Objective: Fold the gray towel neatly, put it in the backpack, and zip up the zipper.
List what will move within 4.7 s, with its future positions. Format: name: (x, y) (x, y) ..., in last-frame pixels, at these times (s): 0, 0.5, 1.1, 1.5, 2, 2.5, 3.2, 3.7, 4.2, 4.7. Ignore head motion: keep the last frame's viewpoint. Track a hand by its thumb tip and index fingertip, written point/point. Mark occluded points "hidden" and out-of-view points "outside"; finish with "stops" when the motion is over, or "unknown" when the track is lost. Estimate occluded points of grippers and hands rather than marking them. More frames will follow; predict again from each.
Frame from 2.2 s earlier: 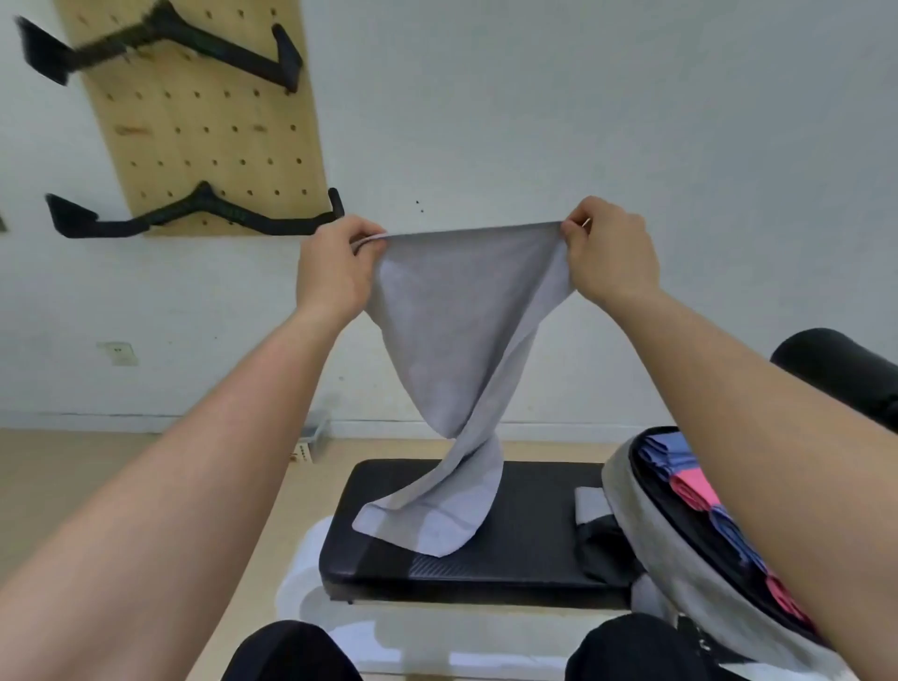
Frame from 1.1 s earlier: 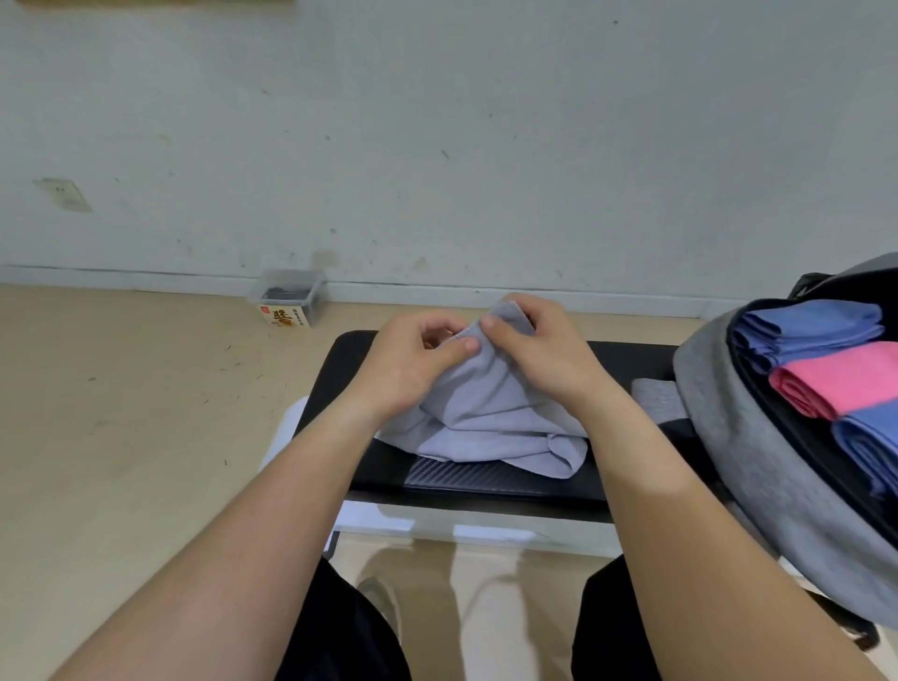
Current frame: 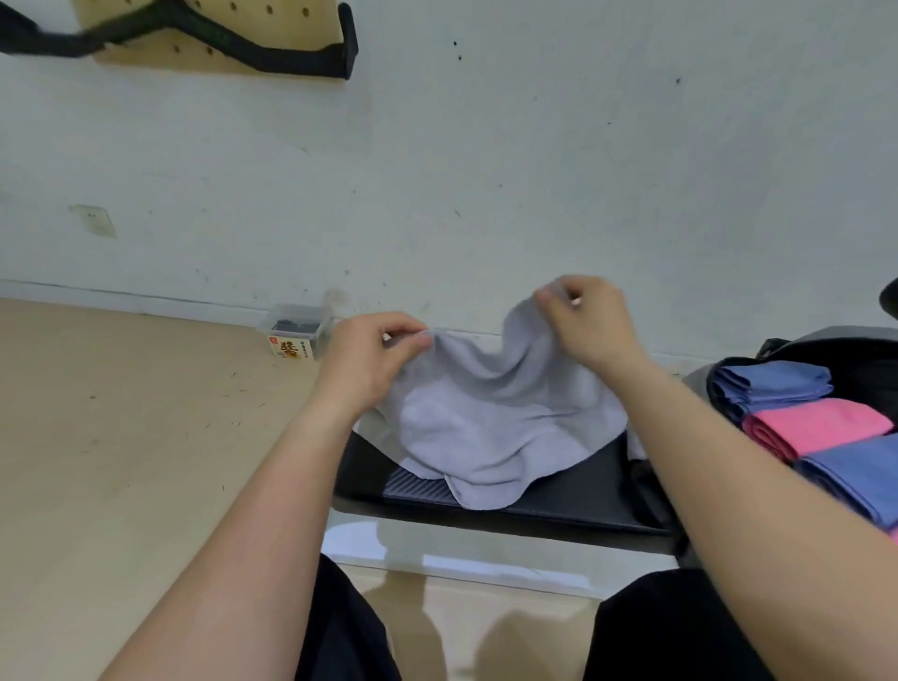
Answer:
gray towel: (491, 414) (477, 433) (503, 375) (438, 422) (457, 401) (481, 454) (504, 463) (500, 465) (534, 441) (529, 428)
left hand: (429, 335)/(429, 335) (467, 348)/(461, 353) (425, 328)/(431, 337) (457, 353)/(465, 356) (428, 350)/(427, 353) (497, 392)/(523, 386) (546, 383)/(546, 384) (546, 387)/(523, 394) (548, 358)/(543, 345) (465, 349)/(479, 348)
right hand: (546, 292)/(559, 320) (466, 363)/(463, 370) (597, 260)/(588, 264) (461, 367)/(449, 362) (512, 338)/(514, 322) (536, 381)/(540, 379) (552, 387)/(554, 390) (560, 381)/(565, 380) (575, 328)/(564, 327) (595, 323)/(585, 328)

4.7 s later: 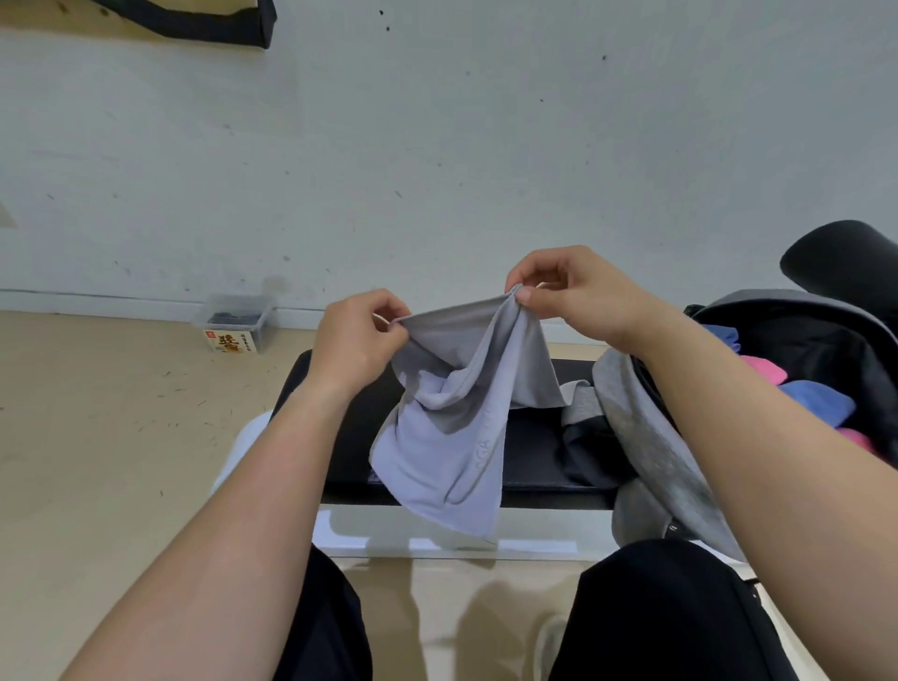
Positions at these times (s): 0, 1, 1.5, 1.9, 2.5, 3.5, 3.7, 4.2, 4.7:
gray towel: (460, 400) (479, 392) (465, 299) (466, 277) (444, 389) (446, 398) (448, 400) (443, 402) (436, 412)
left hand: (395, 327)/(409, 324) (359, 361)/(358, 350) (302, 181)/(314, 193) (283, 112)/(292, 133) (335, 250)/(335, 260) (351, 377)/(345, 375) (348, 405)/(349, 388) (351, 426)/(358, 414) (425, 384)/(416, 363)
right hand: (518, 292)/(508, 298) (574, 269)/(561, 268) (636, 163)/(618, 165) (654, 159)/(637, 166) (560, 268)/(554, 273) (550, 392)/(543, 364) (552, 397)/(541, 370) (539, 414)/(525, 408) (450, 388)/(449, 354)

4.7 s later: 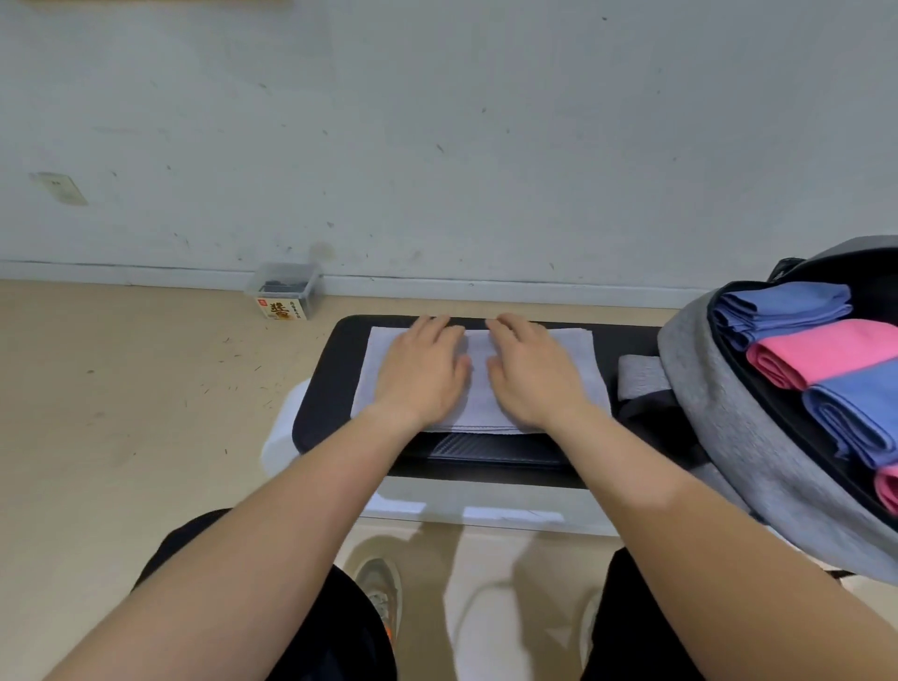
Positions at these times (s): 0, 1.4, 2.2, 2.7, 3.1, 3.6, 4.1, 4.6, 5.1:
gray towel: (478, 382) (441, 363) (500, 381) (490, 368) (488, 376) (465, 404) (463, 400) (457, 368) (456, 373)
left hand: (466, 353)/(457, 329) (370, 309)/(361, 304) (520, 334)/(523, 327) (477, 307)/(478, 297) (483, 359)/(462, 317) (445, 358)/(416, 345) (460, 363)/(436, 340) (423, 332)/(416, 318) (415, 350)/(418, 338)
right hand: (494, 357)/(493, 320) (453, 394)/(458, 343) (540, 397)/(541, 350) (547, 319)/(533, 301) (498, 350)/(497, 316) (499, 359)/(515, 383) (498, 361)/(489, 331) (506, 342)/(495, 321) (514, 357)/(501, 341)

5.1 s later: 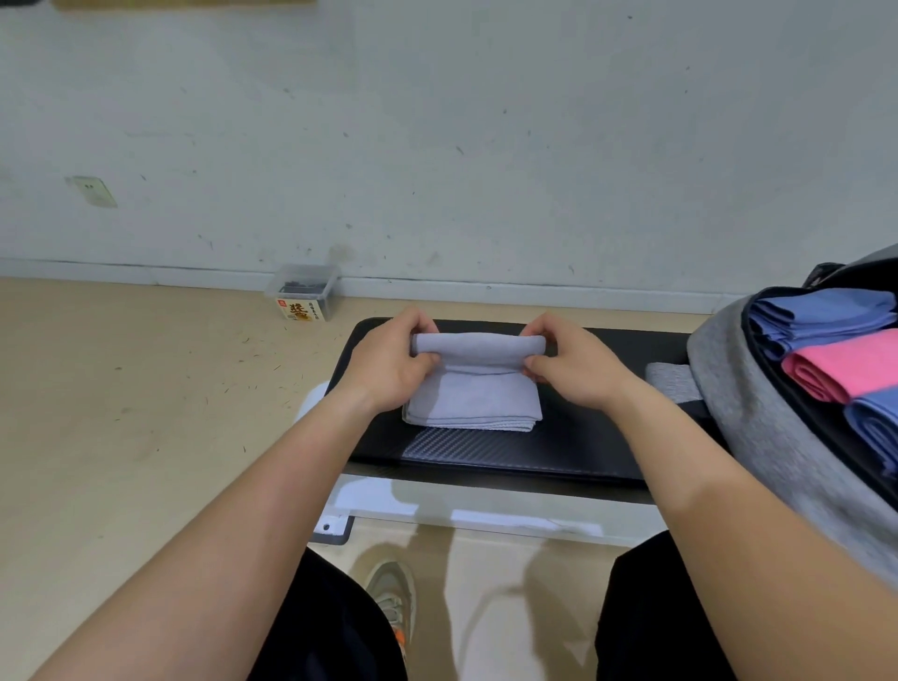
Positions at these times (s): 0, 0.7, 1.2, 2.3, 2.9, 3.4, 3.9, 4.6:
gray towel: (474, 379) (467, 400) (482, 398) (478, 438) (759, 361) outside (818, 406) (800, 411)
gray and black backpack: (807, 400) (807, 400) (807, 400) (807, 400) (807, 400) outside outside (889, 439)
left hand: (433, 355)/(436, 343) (439, 422)/(426, 404) (470, 364)/(468, 363) (483, 426)/(467, 397) (744, 342)/(705, 354) (805, 379)/(836, 373) (788, 402)/(788, 407) (805, 373)/(780, 386)
right hand: (534, 363)/(521, 347) (496, 381)/(535, 407) (495, 392)/(511, 382) (481, 429)/(498, 402) (761, 358)/(731, 361) outside (824, 396)/(871, 425) (797, 398)/(800, 347)

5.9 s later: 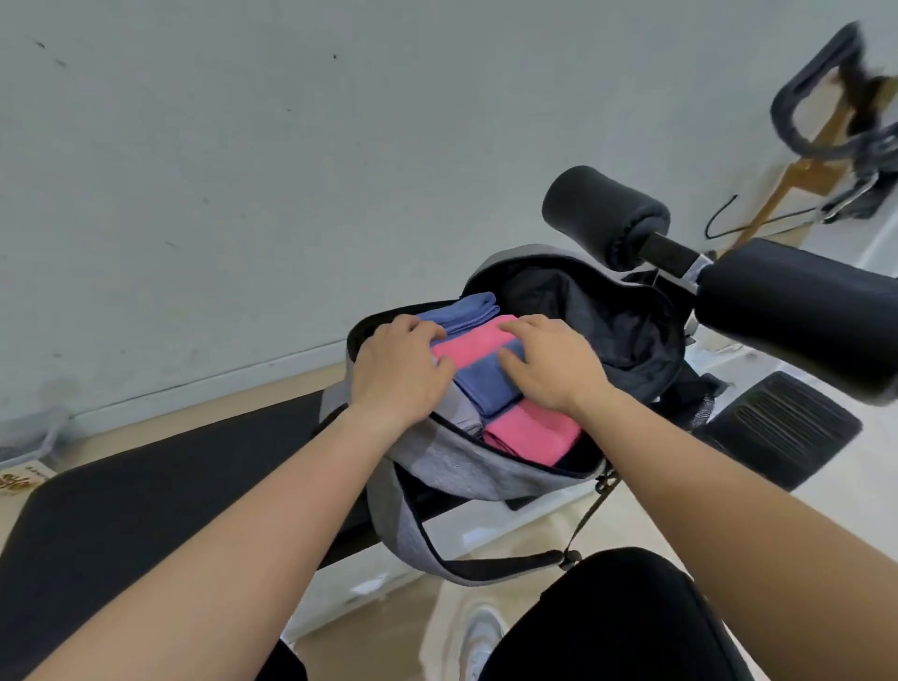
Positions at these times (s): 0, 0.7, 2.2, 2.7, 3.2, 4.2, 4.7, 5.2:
gray and black backpack: (519, 379) (503, 397) (501, 364) (488, 367) (490, 373) (521, 370) (530, 369) (543, 389)
left hand: (443, 352)/(439, 330) (594, 275)/(601, 242) (619, 508)/(601, 455) (605, 466)/(622, 449) (662, 469)/(643, 455) (485, 438)/(475, 448) (469, 440)/(457, 445) (372, 367)/(369, 373)
right hand: (505, 350)/(501, 325) (665, 338)/(646, 319) (618, 471)/(649, 452) (652, 459)/(658, 448) (662, 459)/(667, 458) (665, 471)/(650, 460) (498, 459)/(512, 445) (466, 448)/(497, 440)

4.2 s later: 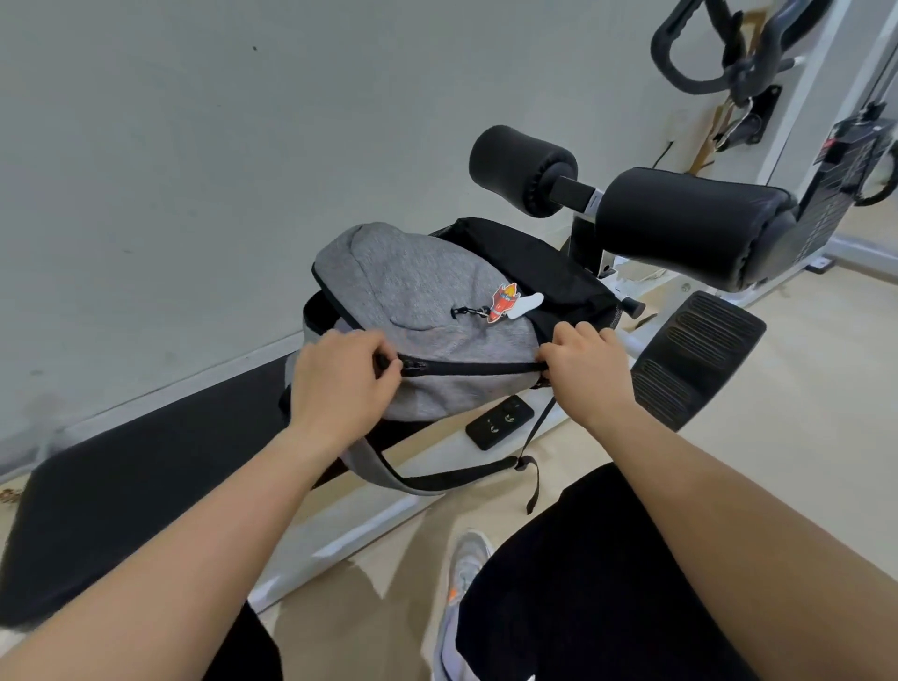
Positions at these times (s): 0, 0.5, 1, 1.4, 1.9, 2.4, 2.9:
gray and black backpack: (449, 316) (441, 314) (440, 328) (433, 326) (446, 352) stops
left hand: (398, 359)/(391, 369) (380, 359)/(373, 367) (297, 317)/(296, 323) (288, 309)/(287, 312) (285, 308)/(283, 311) (308, 292)/(306, 294) (322, 285)/(319, 288)
right hand: (563, 373)/(551, 366) (414, 377)/(425, 365) (382, 368)/(409, 360) (336, 355)/(349, 351) (293, 326)/(320, 307) (319, 334)/(334, 336) (301, 294)/(329, 283)

